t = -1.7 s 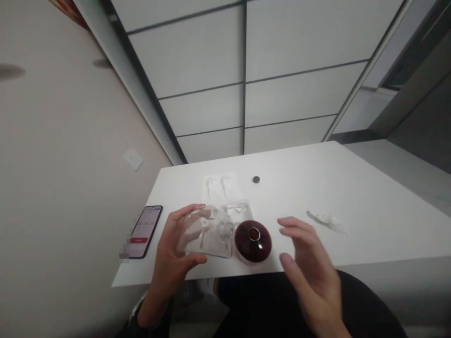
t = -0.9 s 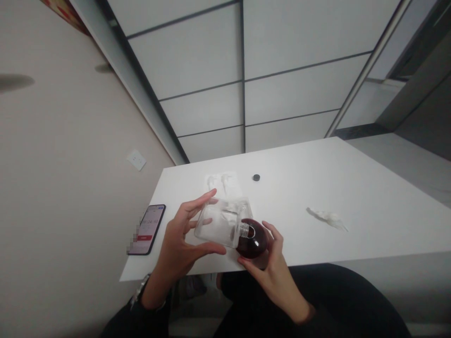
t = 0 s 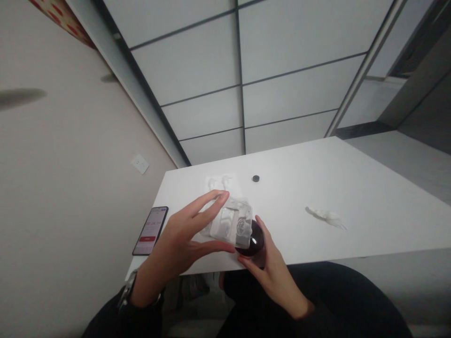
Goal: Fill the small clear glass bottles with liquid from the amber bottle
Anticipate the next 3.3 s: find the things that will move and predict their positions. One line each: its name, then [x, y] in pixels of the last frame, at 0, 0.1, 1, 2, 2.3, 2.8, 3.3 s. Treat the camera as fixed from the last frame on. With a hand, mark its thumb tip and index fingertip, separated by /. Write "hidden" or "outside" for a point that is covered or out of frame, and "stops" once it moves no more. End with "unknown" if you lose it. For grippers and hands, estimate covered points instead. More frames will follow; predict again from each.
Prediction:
square clear glass bottle: [229, 223] [231, 224] [239, 224] [244, 225] [246, 225] [248, 224] [250, 223]
left hand: [232, 249]/[231, 194] [232, 248]/[234, 193] [236, 246]/[249, 197] [237, 246]/[256, 201] [239, 247]/[258, 202] [239, 246]/[260, 203] [239, 246]/[265, 204]

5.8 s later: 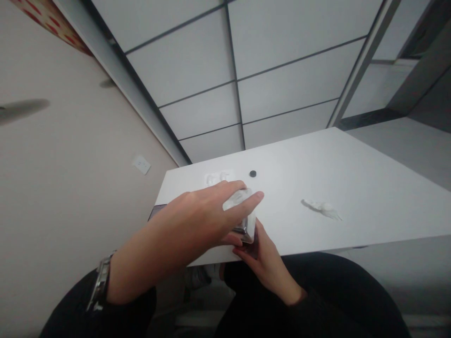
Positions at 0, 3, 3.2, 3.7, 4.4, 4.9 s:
amber bottle: hidden [263, 217] [263, 217] [265, 217] [252, 227] [247, 231]
square clear glass bottle: [242, 215] hidden hidden hidden [202, 222] hidden
square clear glass bottle: hidden [235, 209] [235, 209] [235, 207] [219, 221] [214, 225]
left hand: [229, 229]/[255, 196] [233, 221]/[227, 187] [236, 225]/[229, 188] [238, 217]/[234, 195] [218, 235]/[215, 215] [214, 244]/[219, 221]

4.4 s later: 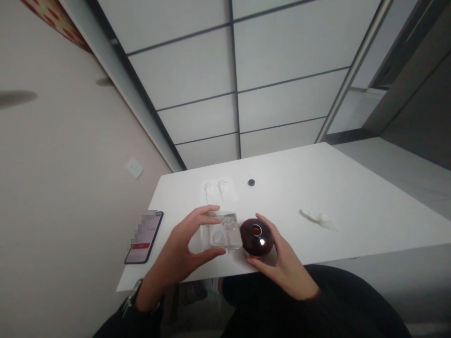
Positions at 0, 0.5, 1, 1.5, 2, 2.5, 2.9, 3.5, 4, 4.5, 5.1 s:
amber bottle: [257, 238] [251, 243] stops
square clear glass bottle: [225, 232] [219, 236] [215, 236] [218, 236] stops
left hand: [224, 247]/[220, 225] [219, 257]/[226, 232] [221, 262]/[227, 217] [224, 263]/[223, 227] [226, 263]/[227, 227] [225, 261]/[226, 226] [225, 259]/[226, 225] stops
right hand: [249, 255]/[254, 216] [243, 261]/[255, 210] stops

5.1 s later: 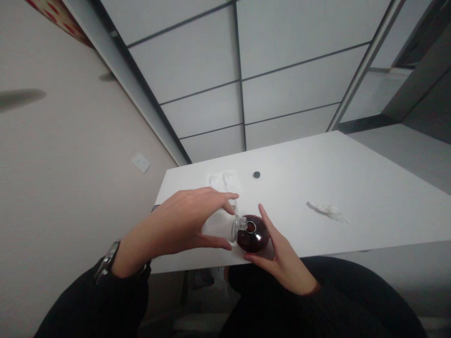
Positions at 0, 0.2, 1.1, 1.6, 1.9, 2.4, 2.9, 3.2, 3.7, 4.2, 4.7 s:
left hand: [227, 246]/[228, 216] [226, 245]/[228, 216] [224, 246]/[230, 213] [224, 245]/[233, 212] [226, 246]/[235, 208] [226, 244]/[237, 206] [227, 244]/[237, 206] [226, 244]/[238, 207] [229, 245]/[238, 211] [233, 246]/[239, 214] [234, 245]/[243, 214]

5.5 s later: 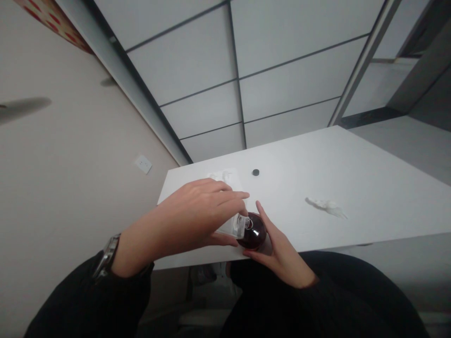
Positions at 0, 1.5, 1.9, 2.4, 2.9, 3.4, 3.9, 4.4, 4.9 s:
amber bottle: [254, 232] [258, 235] [261, 236] [263, 237] [265, 239] [266, 240] [266, 240] [255, 232] [252, 230]
square clear glass bottle: [230, 223] [243, 224] [247, 224] [252, 225] [257, 227] [261, 231] [263, 232] [232, 222] [195, 232]
left hand: [234, 241]/[240, 216] [249, 245]/[258, 219] [251, 242]/[258, 219] [255, 238]/[263, 219] [252, 241]/[261, 221] [254, 241]/[269, 219] [258, 242]/[271, 220] [245, 245]/[246, 213] [200, 252]/[193, 206]
right hand: [245, 249]/[256, 200] [244, 249]/[255, 201] [244, 249]/[254, 201] [243, 249]/[252, 203] [243, 249]/[249, 206] [244, 249]/[248, 210] [243, 249]/[247, 213] [245, 250]/[253, 201] [245, 250]/[250, 210]

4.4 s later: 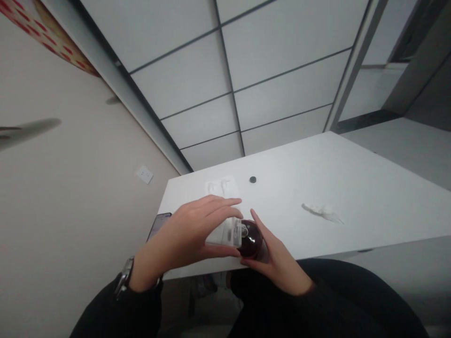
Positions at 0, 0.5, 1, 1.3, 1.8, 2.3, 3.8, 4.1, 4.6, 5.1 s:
square clear glass bottle: [225, 231] [191, 242] [189, 260] [184, 248] [203, 227] [209, 220] [222, 221] [223, 221] [225, 221] [229, 221]
left hand: [238, 253]/[239, 222] [195, 261]/[190, 216] [195, 272]/[188, 237] [190, 262]/[177, 225] [201, 245]/[193, 205] [209, 242]/[202, 197] [220, 241]/[232, 193] [224, 242]/[236, 192] [227, 241]/[242, 191] [230, 240]/[246, 191]

